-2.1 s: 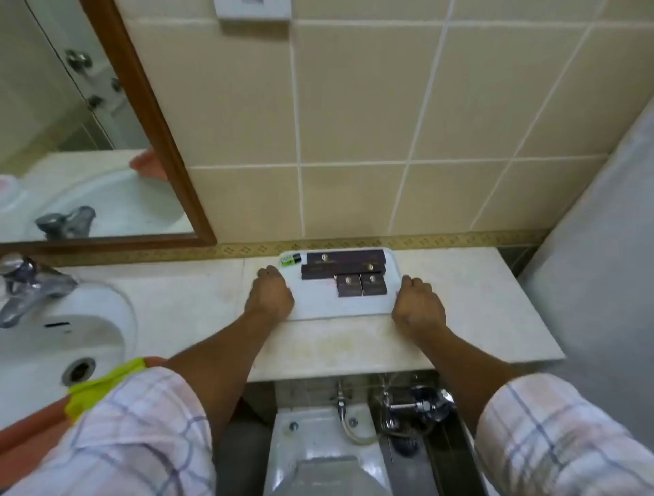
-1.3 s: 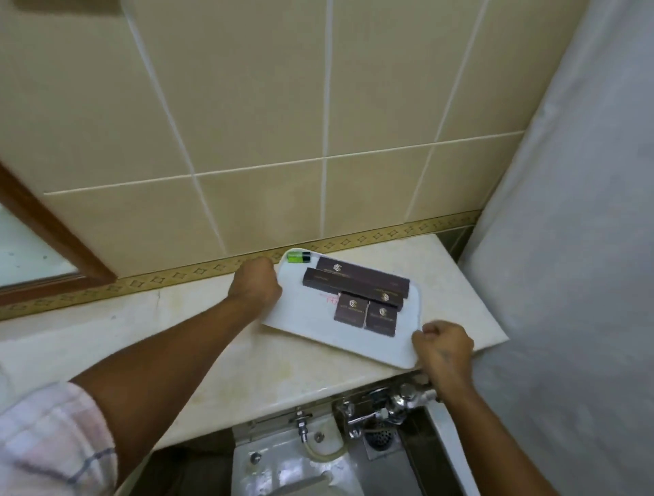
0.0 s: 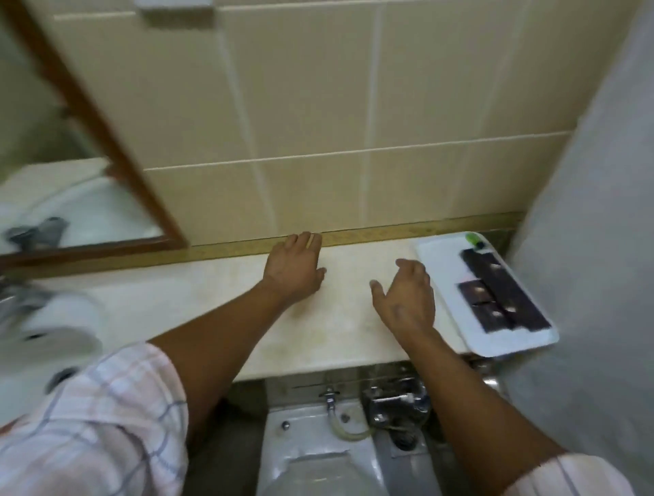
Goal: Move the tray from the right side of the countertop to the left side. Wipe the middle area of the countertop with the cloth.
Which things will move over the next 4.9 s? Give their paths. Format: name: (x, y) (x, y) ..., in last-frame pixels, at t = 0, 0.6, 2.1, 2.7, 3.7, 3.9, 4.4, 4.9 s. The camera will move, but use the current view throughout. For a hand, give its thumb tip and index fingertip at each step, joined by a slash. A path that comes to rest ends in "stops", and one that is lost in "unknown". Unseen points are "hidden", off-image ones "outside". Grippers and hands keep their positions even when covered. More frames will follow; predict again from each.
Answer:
yellow cloth: hidden (74, 445) (264, 302) (245, 305) (244, 310) (309, 297) (400, 307) (298, 340)
left hand: (324, 269)/(316, 236) (88, 482)/(56, 495) (185, 307)/(180, 287) (182, 306)/(178, 285) (181, 310)/(179, 293) (185, 305)/(181, 286) stops
right hand: (375, 282)/(399, 264) (76, 435)/(93, 397) (239, 288)/(245, 266) (210, 293)/(217, 273) (215, 294)/(216, 275) (286, 283)/(286, 265) (378, 295)/(376, 277) (269, 344)/(271, 317)

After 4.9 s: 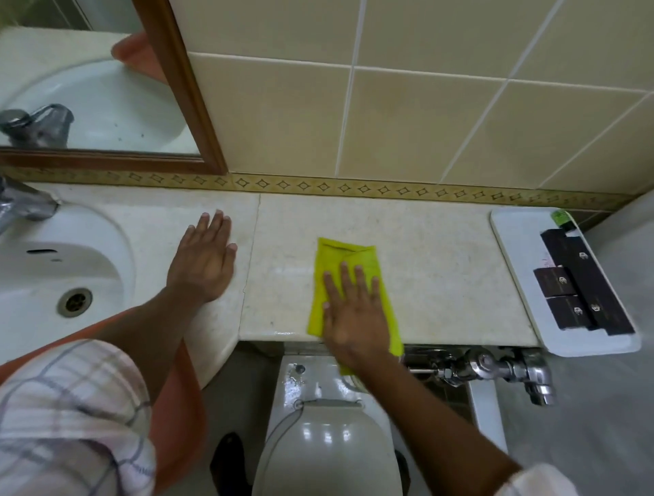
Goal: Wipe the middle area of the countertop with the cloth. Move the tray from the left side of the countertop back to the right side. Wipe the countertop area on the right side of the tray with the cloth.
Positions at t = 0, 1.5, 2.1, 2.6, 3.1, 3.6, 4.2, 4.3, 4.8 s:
white tray with boxed toiletries: (563, 281) (563, 281) (563, 281) (564, 284) (539, 284) (394, 244) (387, 241) stops
yellow cloth: (352, 301) (372, 304) (235, 251) (237, 226) (237, 226) (237, 226) (240, 247) (238, 246) (365, 285)
left hand: (232, 243)/(225, 218) (381, 283)/(367, 270) (228, 211)/(227, 200) (514, 209)/(513, 205) (461, 229)/(463, 227) (309, 252)/(302, 247) (242, 216)/(210, 204) (239, 224)/(217, 219) (390, 260)/(387, 246)
right hand: (328, 304)/(330, 274) (376, 310)/(391, 315) (253, 246)/(274, 229) (602, 339)/(616, 355) (628, 345)/(627, 335) (469, 241)/(463, 228) (224, 275)/(260, 280) (217, 259)/(249, 273) (365, 319)/(367, 324)

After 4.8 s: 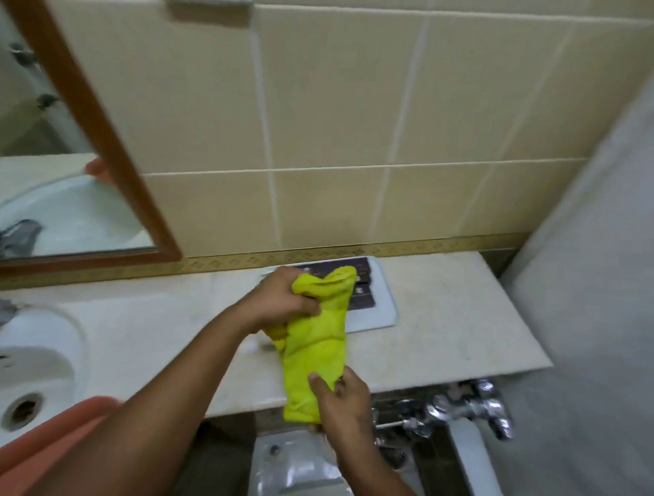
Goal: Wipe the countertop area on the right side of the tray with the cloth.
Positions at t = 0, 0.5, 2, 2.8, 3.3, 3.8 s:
yellow cloth: (315, 343) (449, 353) (453, 321) (464, 329) (419, 367) (110, 477)
left hand: (319, 315)/(317, 304) (424, 323)/(425, 301) (379, 378)/(396, 354) (471, 315)/(457, 285) (428, 330)/(416, 323) (71, 449)/(59, 427)
right hand: (310, 375)/(313, 379) (491, 385)/(499, 386) (439, 317)/(437, 298) (482, 358)/(501, 348) (439, 401)/(446, 399) outside

